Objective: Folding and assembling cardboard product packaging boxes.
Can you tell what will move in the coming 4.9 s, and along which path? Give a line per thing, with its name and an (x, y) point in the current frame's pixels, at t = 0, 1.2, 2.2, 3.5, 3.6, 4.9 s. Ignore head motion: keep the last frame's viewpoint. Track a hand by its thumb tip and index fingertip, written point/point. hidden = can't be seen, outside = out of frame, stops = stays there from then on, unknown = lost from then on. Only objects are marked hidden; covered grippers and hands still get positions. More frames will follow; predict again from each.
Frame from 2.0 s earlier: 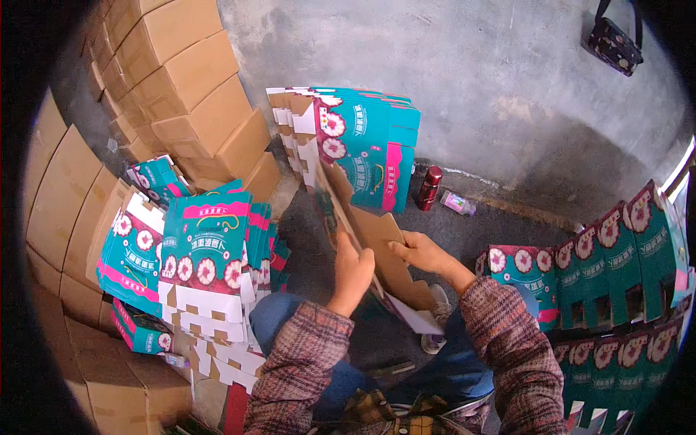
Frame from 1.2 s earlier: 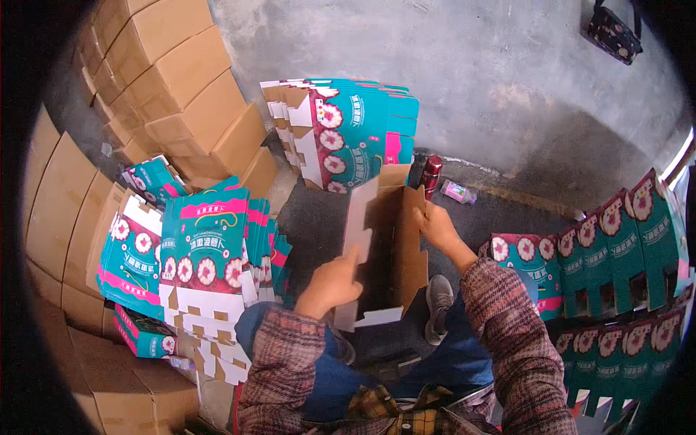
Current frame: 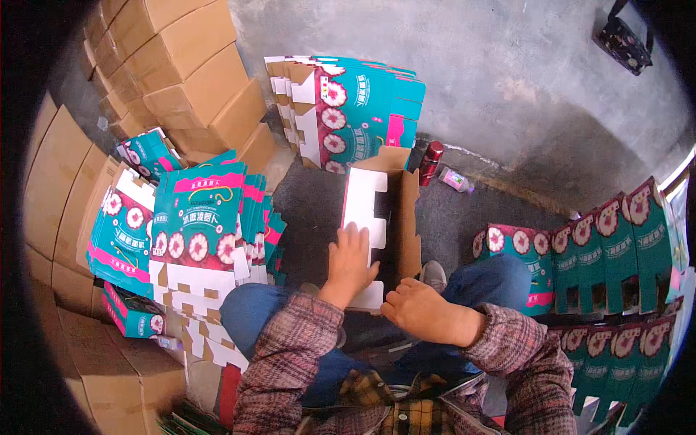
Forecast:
teal and pink cardboard gift box: (381, 231) (371, 241) (365, 243) (378, 222) (372, 223) (390, 247)
left hand: (372, 262)/(362, 230) (351, 313)/(353, 302) (361, 293)/(347, 271) (290, 255)/(300, 244) (291, 259)/(300, 247) (317, 256)/(321, 255)
right hand: (398, 314)/(395, 310) (448, 169)/(450, 174) (406, 263)/(393, 238) (453, 210)/(443, 210) (449, 212)/(440, 210) (430, 218)/(435, 210)

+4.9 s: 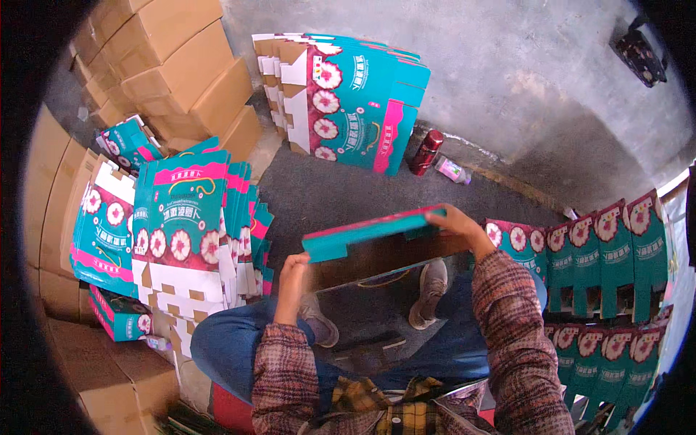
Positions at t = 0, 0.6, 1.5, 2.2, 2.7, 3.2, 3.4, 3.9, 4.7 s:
teal and pink cardboard gift box: (383, 250) (375, 260) (364, 258) (494, 211) (508, 257) (536, 249) stops
teal and pink cardboard gift box: (181, 224) (181, 224) (181, 224) (181, 224) (181, 224) (181, 224) (181, 224) (181, 224) (172, 238)
left hand: (304, 260)/(308, 258) (327, 278)/(311, 257) (327, 269)/(324, 269) (443, 251)/(432, 233) (475, 294)/(479, 280) (462, 285)/(465, 279) (449, 302)/(453, 287) (264, 326)/(240, 298) (212, 283)/(220, 274)
right hand: (424, 217)/(428, 207) (419, 238)/(423, 207) (420, 240)/(436, 219) (536, 236)/(551, 217) (544, 307)/(544, 301) (505, 280)/(526, 261) (498, 280)/(520, 258) (518, 259)/(523, 248) (448, 266)/(443, 246)

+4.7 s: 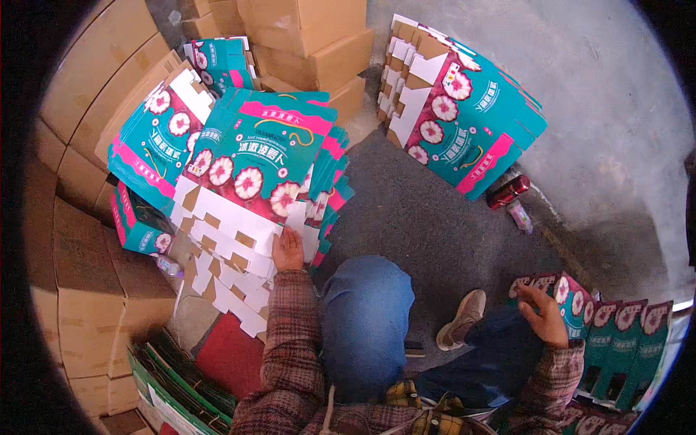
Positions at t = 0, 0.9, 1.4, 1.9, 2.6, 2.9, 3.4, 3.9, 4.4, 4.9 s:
teal and pink cardboard gift box: (252, 169) (241, 150) (496, 279) (536, 302) (532, 227) (526, 301) (494, 285) (506, 279) (514, 281) (527, 292)
left hand: (274, 230)/(284, 225) (229, 222)/(219, 212) (405, 306)/(416, 282) (452, 363)/(470, 353) (393, 293)/(380, 243) (425, 318)/(439, 266) (452, 298)/(457, 272) (447, 288)/(458, 257) (447, 334)/(478, 303) (457, 345)/(485, 312)
right hand: (522, 304)/(523, 286) (513, 307)/(518, 289) (507, 291)/(495, 276) (530, 306)/(513, 300) (554, 284)/(553, 267) (543, 279)/(542, 265) (530, 262)/(548, 241) (505, 258)/(505, 255) (523, 239)/(529, 224) (540, 238)/(553, 215)

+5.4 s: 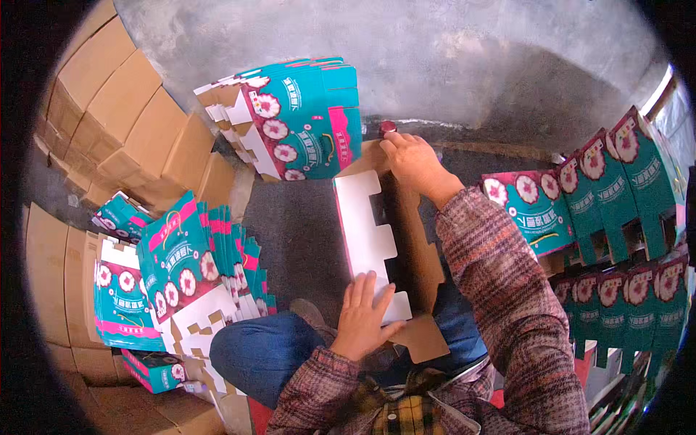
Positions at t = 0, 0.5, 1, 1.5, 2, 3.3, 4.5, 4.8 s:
teal and pink cardboard gift box: (389, 239) (393, 244) (383, 249) (329, 250) (337, 244) (337, 226) (353, 263) (355, 264)
left hand: (401, 321)/(392, 284) (394, 305)/(393, 284) (425, 304)/(411, 283) (312, 290)/(298, 280) (338, 291)/(320, 272) (271, 271)/(281, 259) (330, 292)/(309, 282) (303, 287)/(298, 280)
right hand: (393, 153)/(391, 145) (406, 175)/(410, 170) (391, 197)/(398, 192) (373, 222)/(378, 202) (381, 254)/(363, 234) (411, 175)/(396, 193) (382, 232)/(392, 227) (387, 190)/(388, 207)

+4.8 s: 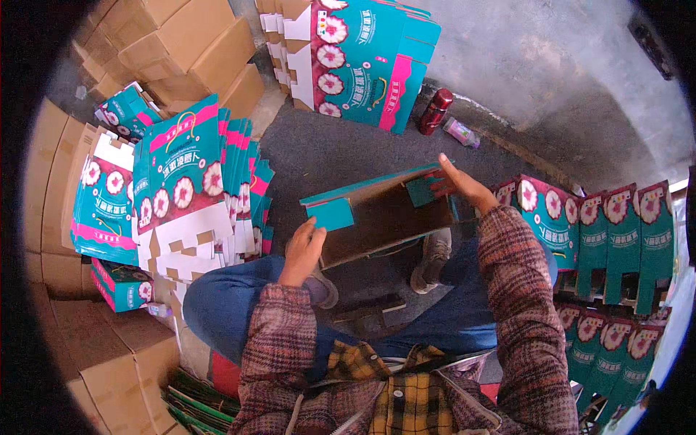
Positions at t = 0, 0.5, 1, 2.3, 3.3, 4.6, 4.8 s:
teal and pink cardboard gift box: (383, 217) (388, 220) (376, 221) (392, 189) (568, 233) (573, 221) (573, 221)
left hand: (320, 227)/(312, 218) (313, 232)/(312, 214) (336, 233)/(323, 216) (338, 214)/(328, 201) (540, 282)/(536, 241) (257, 261)/(258, 247) (231, 207)/(249, 200)
right hand: (441, 154)/(429, 171) (433, 198)/(442, 182) (431, 193)/(440, 188) (448, 173)/(466, 156) (597, 278)/(591, 268) (455, 204)/(449, 190) (447, 203)/(443, 188)

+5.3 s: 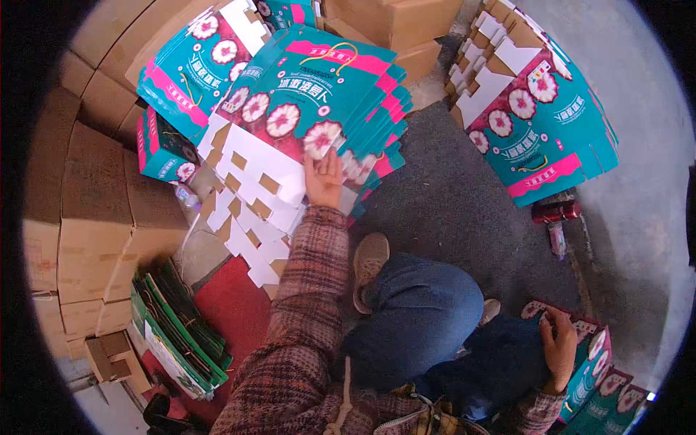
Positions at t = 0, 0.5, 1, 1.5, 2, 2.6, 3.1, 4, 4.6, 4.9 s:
teal and pink cardboard gift box: (294, 109) (264, 123) (560, 209) (545, 306) (529, 303) (529, 291) (533, 293) (528, 305) (518, 295) (515, 299)
left hand: (304, 154)/(319, 148) (316, 189)/(310, 178) (469, 224)/(462, 191) (509, 241)/(516, 217) (499, 196)/(502, 148) (502, 290)/(524, 250) (463, 327)/(493, 298) (454, 350)/(491, 325) (467, 342)/(480, 318) (482, 361)/(496, 336)
right hand: (547, 321)/(552, 307) (549, 322)/(556, 309) (561, 343)/(568, 334) (574, 336)/(553, 322) (556, 317)/(531, 312) (560, 273)/(540, 270) (570, 254)/(574, 251) (583, 228)/(585, 229) (550, 253)/(554, 250) (552, 251)/(553, 246)

